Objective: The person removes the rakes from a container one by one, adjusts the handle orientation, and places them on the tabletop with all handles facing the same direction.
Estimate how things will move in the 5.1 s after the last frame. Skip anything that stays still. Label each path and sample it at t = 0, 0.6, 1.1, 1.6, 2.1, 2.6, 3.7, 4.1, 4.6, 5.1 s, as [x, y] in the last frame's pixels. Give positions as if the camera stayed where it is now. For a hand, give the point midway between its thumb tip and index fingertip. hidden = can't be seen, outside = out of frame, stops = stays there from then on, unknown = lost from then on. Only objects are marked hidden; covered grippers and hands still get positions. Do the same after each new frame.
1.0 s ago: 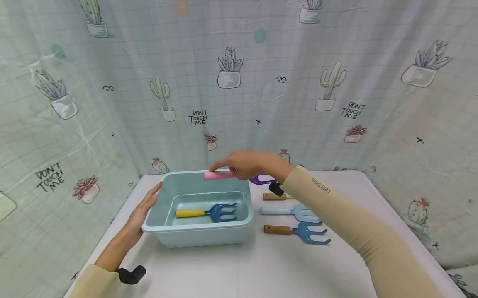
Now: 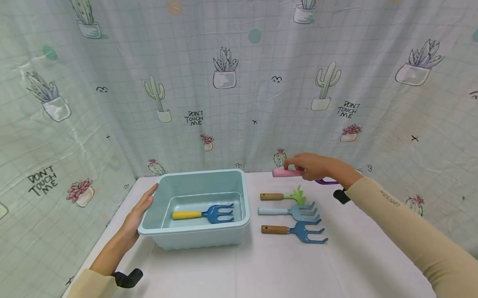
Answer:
purple rake with pink handle: [307, 175] [337, 185] [344, 197] stops
right hand: [293, 175] [321, 185] [328, 195] [331, 199] [329, 193] [306, 179] [209, 180] [188, 192] [182, 207] [183, 209]

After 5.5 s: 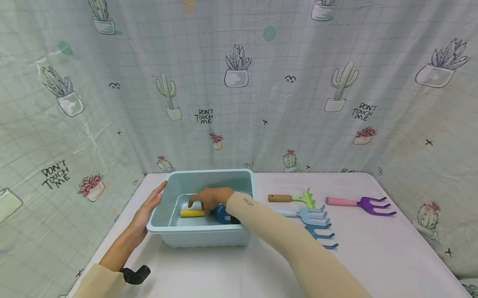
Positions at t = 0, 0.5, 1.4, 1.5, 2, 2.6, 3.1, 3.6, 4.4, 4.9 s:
blue rake with yellow handle: [211, 213] [211, 214] [205, 201] [205, 199] [212, 187] [239, 180] [277, 179] [319, 186] [365, 208] [372, 218]
right hand: [196, 212] [195, 215] [187, 201] [187, 199] [195, 187] [222, 178] [258, 177] [300, 183] [346, 204] [352, 214]

